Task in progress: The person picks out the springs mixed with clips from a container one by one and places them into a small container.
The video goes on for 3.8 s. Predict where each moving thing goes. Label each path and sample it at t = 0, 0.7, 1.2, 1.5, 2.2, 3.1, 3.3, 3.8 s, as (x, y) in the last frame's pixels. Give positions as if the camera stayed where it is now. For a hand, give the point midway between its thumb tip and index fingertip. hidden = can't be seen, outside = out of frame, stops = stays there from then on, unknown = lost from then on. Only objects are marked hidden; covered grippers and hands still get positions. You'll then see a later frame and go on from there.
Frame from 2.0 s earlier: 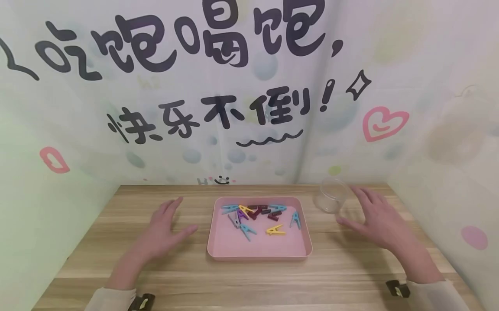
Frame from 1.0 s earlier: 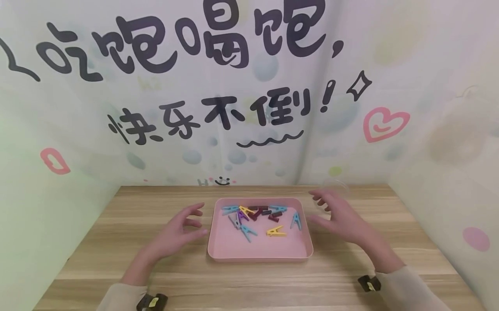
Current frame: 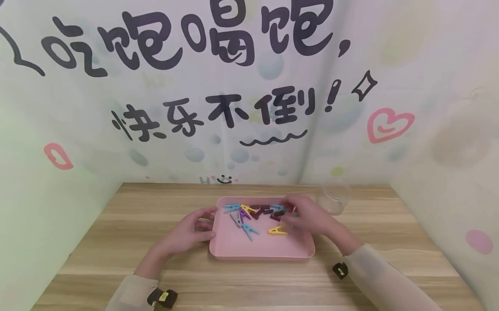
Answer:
dark red spring: (278, 213) (280, 213) (276, 215) (277, 214) (291, 206) (326, 187) (332, 185) (340, 182)
right hand: (280, 212) (272, 220) (270, 221) (270, 221) (285, 213) (321, 192) (329, 188) (336, 184)

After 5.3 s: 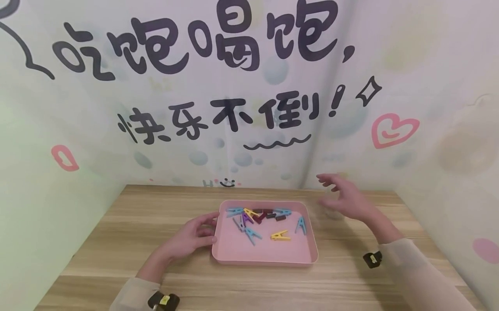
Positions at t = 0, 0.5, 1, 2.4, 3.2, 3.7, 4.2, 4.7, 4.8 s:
brown spring: (281, 218) (281, 218) (281, 218) (281, 218) (278, 222) (280, 222) (284, 220) (291, 216) (294, 215)
right hand: (316, 189) (300, 201) (290, 209) (280, 222) (277, 225) (279, 225) (284, 224) (293, 219) (295, 217)

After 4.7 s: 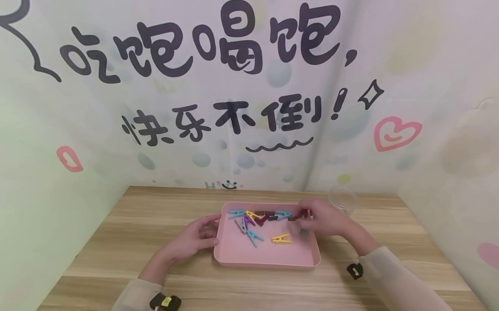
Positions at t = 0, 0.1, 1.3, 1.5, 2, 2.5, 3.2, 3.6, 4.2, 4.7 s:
brown spring: (293, 219) (296, 217) (331, 199) (336, 197) (343, 195) (344, 193) (327, 210) stops
right hand: (295, 221) (297, 220) (331, 203) (338, 201) (345, 199) (344, 195) (331, 186) (319, 191) (301, 203) (288, 210)

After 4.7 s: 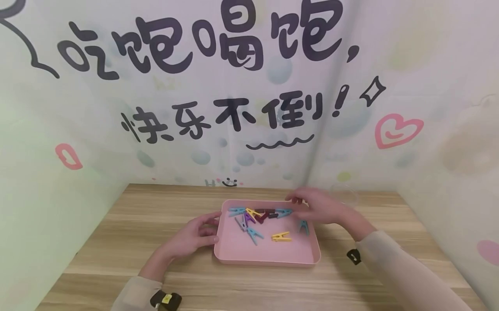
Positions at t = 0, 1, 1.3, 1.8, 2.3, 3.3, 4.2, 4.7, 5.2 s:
black spring: (274, 215) (274, 215) (274, 216) (275, 221) (274, 220) (284, 214) (303, 203) (320, 196) (336, 191)
right hand: (288, 208) (270, 217) (271, 220) (272, 225) (270, 225) (285, 217) (302, 207) (319, 201) (334, 195)

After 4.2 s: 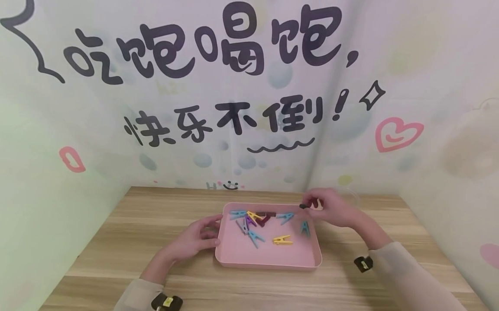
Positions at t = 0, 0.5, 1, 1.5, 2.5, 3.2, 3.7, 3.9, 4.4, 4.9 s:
black spring: (304, 206) (321, 199) (336, 193) (343, 191) (341, 218) stops
right hand: (303, 210) (320, 203) (335, 198) (342, 195) (336, 185) (309, 191) (291, 201) (285, 204) (273, 214) (266, 220)

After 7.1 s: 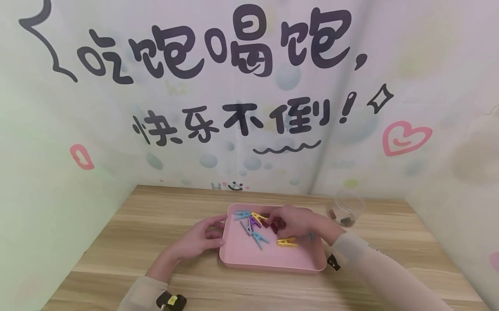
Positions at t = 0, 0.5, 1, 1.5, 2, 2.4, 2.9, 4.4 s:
dark red spring: (275, 226) (278, 223) (290, 216) (303, 211) (317, 205) (329, 201) (342, 197) hidden
right hand: (271, 230) (275, 229) (287, 222) (301, 215) (316, 207) (328, 204) (339, 199) (348, 189)

